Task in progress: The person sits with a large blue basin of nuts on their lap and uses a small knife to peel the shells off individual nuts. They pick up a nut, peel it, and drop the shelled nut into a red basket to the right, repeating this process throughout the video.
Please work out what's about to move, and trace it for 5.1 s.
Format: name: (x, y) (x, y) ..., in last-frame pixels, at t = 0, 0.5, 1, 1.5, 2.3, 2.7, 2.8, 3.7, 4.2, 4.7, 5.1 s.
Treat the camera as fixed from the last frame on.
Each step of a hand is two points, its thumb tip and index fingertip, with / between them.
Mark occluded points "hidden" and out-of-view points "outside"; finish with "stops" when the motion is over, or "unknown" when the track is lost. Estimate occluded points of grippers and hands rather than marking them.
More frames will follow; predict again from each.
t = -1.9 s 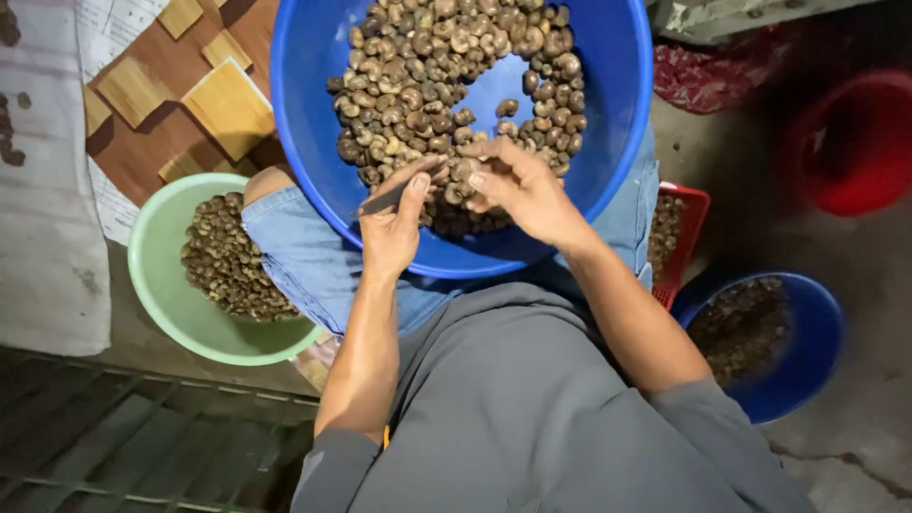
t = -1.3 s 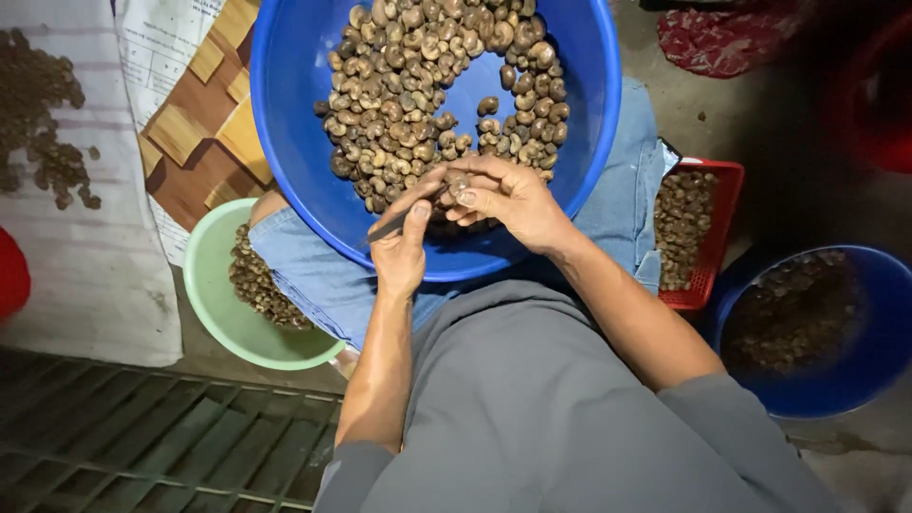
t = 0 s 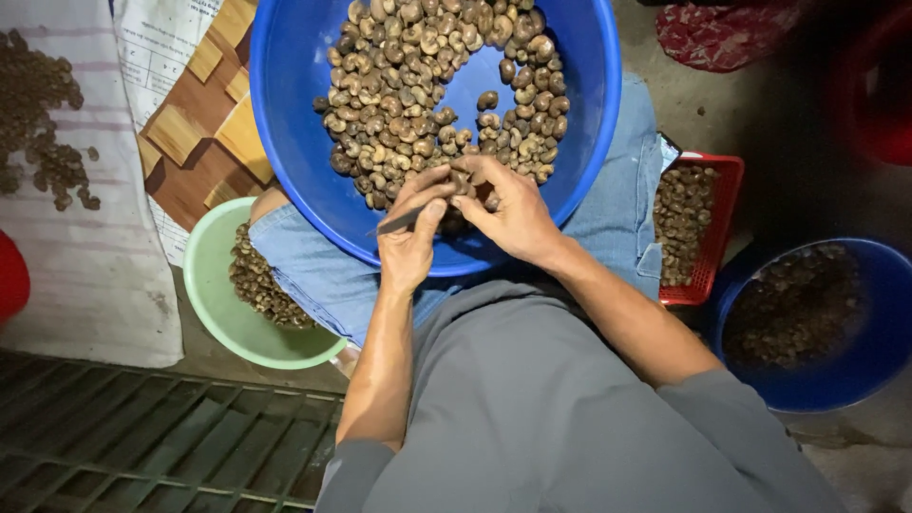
small dark knife: (405, 218) (401, 218) (404, 214) (406, 221) (399, 210) (395, 208) (393, 210) (347, 209) (385, 208) (397, 217) (395, 218)
brown cashew nut: hidden hidden hidden hidden hidden hidden hidden hidden (438, 161) (459, 176) (455, 185)
left hand: (440, 201)/(453, 187) (440, 198)/(449, 184) (436, 195)/(449, 179) (444, 199)/(455, 183) (427, 192)/(431, 176) (421, 189)/(427, 173) (418, 189)/(425, 172) (347, 187)/(355, 153) (396, 193)/(416, 162) (428, 196)/(446, 181) (429, 195)/(440, 179)
right hand: (459, 201)/(462, 166) (457, 197)/(454, 162) (471, 193)/(464, 168) (475, 196)/(460, 170) (684, 142)/(675, 131) (721, 200)/(723, 201) (712, 192)/(724, 181) (410, 136)/(381, 116) (456, 170)/(444, 152) (460, 194)/(461, 155) (454, 202)/(453, 164)

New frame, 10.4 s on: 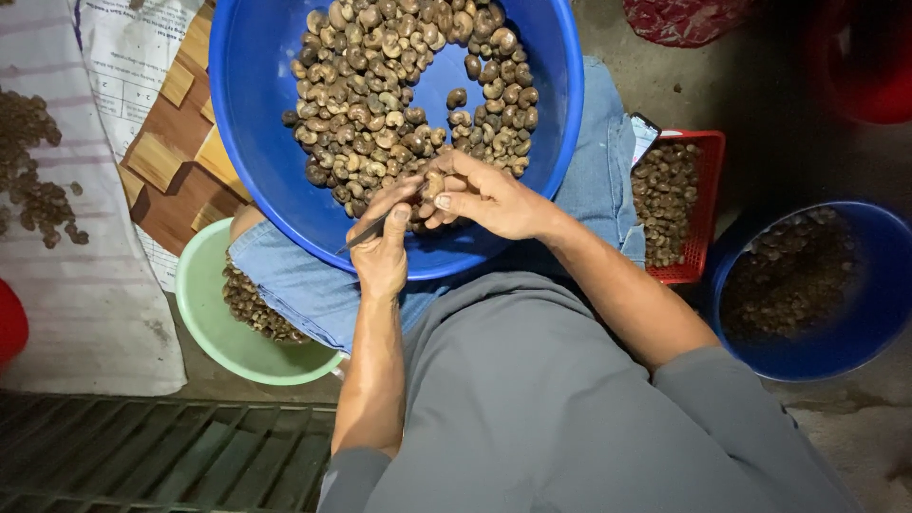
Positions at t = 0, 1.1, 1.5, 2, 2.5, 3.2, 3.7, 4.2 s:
small dark knife: (370, 229) (360, 212) (355, 212) (354, 214) (368, 227) (379, 227) (366, 225) (364, 226)
brown cashew nut: hidden hidden hidden (451, 75) (431, 173) (423, 180) stops
left hand: (402, 204)/(410, 187) (379, 189)/(391, 177) (370, 192)/(385, 176) (371, 194)/(380, 171) (396, 200)/(411, 183) (411, 203)/(420, 186) (397, 201)/(406, 187) (397, 200)/(407, 185)
right hand: (442, 197)/(422, 176) (695, 156)/(713, 140) (475, 69)/(463, 25) (463, 105)/(458, 75) (443, 177)/(433, 148) (428, 197)/(426, 158) (423, 203)/(419, 163) (431, 195)/(423, 159)

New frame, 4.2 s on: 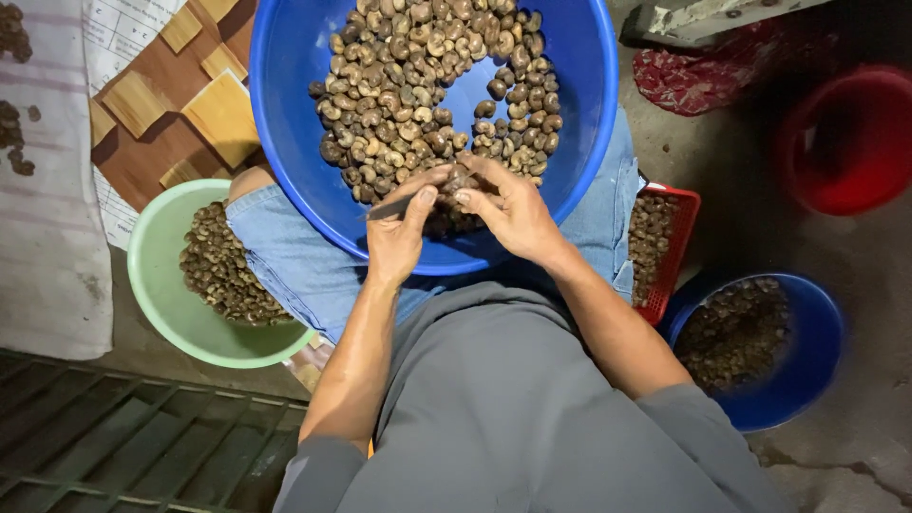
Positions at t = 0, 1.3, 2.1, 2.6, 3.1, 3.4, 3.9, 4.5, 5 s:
brown cashew nut: (457, 180) (466, 186) (467, 181) (468, 180) (466, 179) (462, 181) (458, 188) (679, 152) hidden
right hand: (465, 192)/(463, 157) (469, 196)/(453, 165) (475, 196)/(465, 161) (477, 194)/(469, 158) (473, 197)/(465, 157) (469, 199)/(461, 163) (466, 204)/(458, 168) (672, 165)/(693, 133) (676, 210)/(693, 197)

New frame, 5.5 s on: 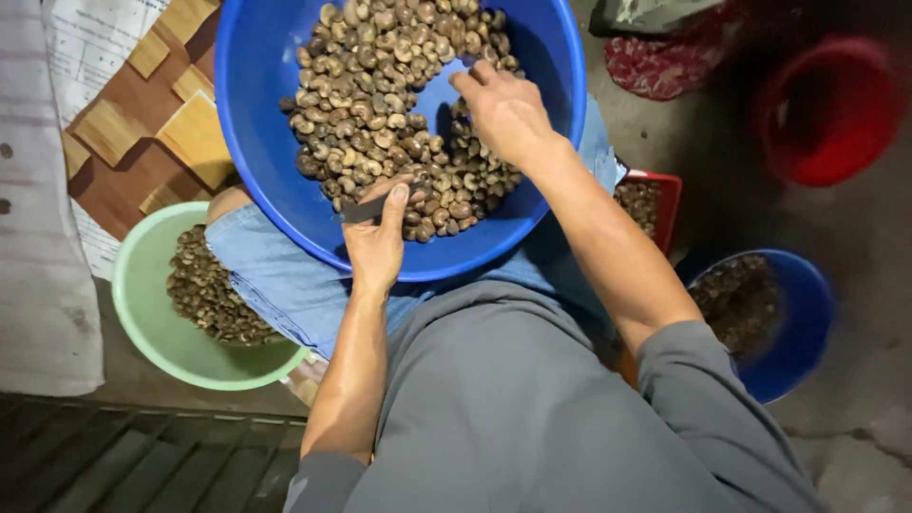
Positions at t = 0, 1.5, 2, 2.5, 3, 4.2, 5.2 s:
right hand: (478, 102)/(459, 76) (445, 188)/(436, 156) (447, 191)/(434, 158) (446, 193)/(432, 164) (442, 194)/(430, 160) (444, 196)/(427, 165) (439, 195)/(430, 171)

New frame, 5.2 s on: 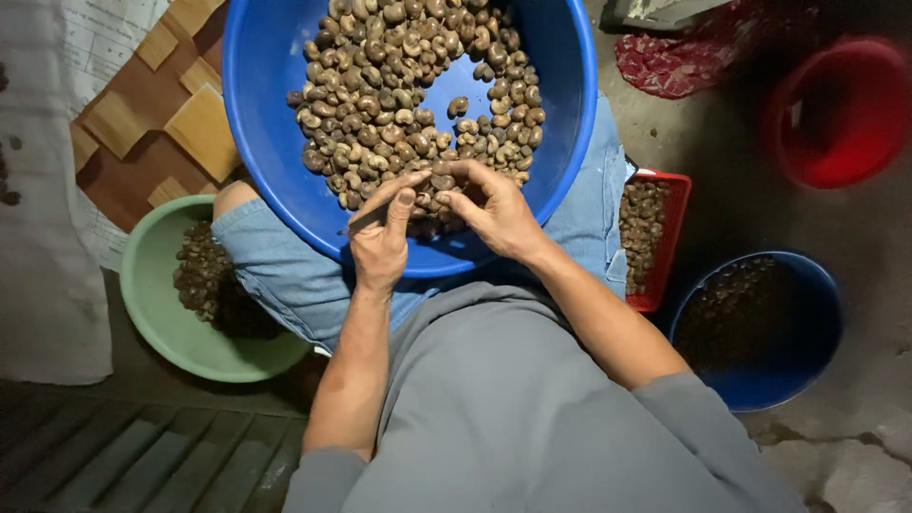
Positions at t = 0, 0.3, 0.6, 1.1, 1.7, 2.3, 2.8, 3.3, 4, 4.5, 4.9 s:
small dark knife: (372, 218) (374, 220) (375, 221) (388, 221) stops
left hand: (407, 194)/(420, 178) (418, 194)/(427, 181) (412, 194)/(424, 178) (427, 197)/(439, 179) stops
right hand: (447, 194)/(438, 170) (446, 192)/(439, 167) (452, 187)/(443, 158) (452, 198)/(444, 167) (463, 190)/(443, 168) (463, 189)/(443, 167) (459, 191)/(442, 170) (460, 196)/(447, 174) (468, 193)/(451, 173) stops

